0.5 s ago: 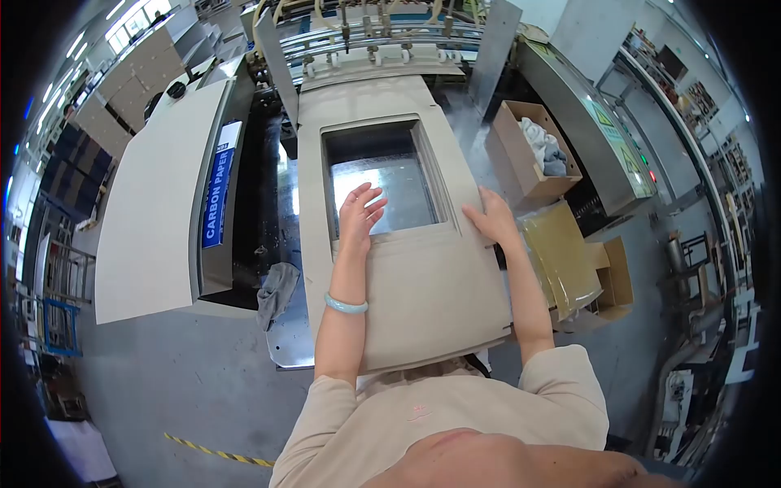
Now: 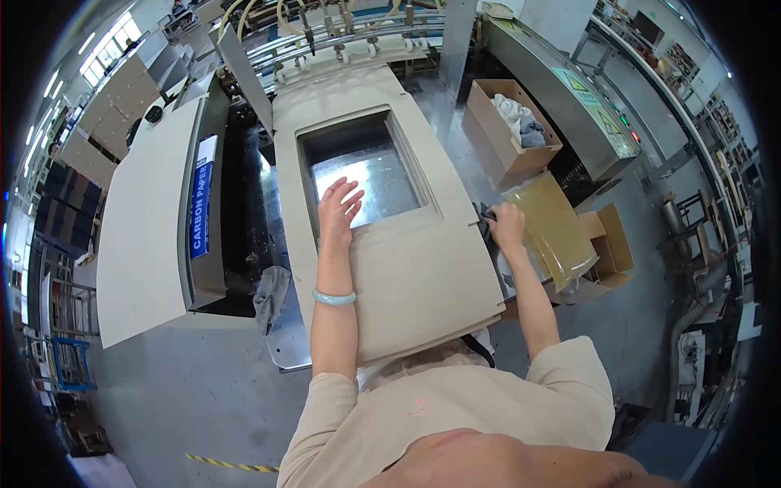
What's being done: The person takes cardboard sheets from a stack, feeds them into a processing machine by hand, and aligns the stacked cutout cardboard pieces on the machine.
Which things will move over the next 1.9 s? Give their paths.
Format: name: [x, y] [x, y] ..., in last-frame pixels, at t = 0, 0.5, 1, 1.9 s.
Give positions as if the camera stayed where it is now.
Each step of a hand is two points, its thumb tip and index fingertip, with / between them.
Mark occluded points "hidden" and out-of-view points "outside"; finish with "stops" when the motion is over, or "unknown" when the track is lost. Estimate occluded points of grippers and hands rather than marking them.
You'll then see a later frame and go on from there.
grey cardboard sheet with rectangular cutout: [386, 235] [386, 235] [374, 237] [372, 221]
left hand: [348, 185]/[346, 179] [329, 231]/[305, 213] [330, 259]/[292, 245] [280, 224]/[284, 229]
right hand: [489, 219]/[493, 211] [469, 198]/[477, 185] [460, 197]/[471, 183] [454, 167]/[460, 167]

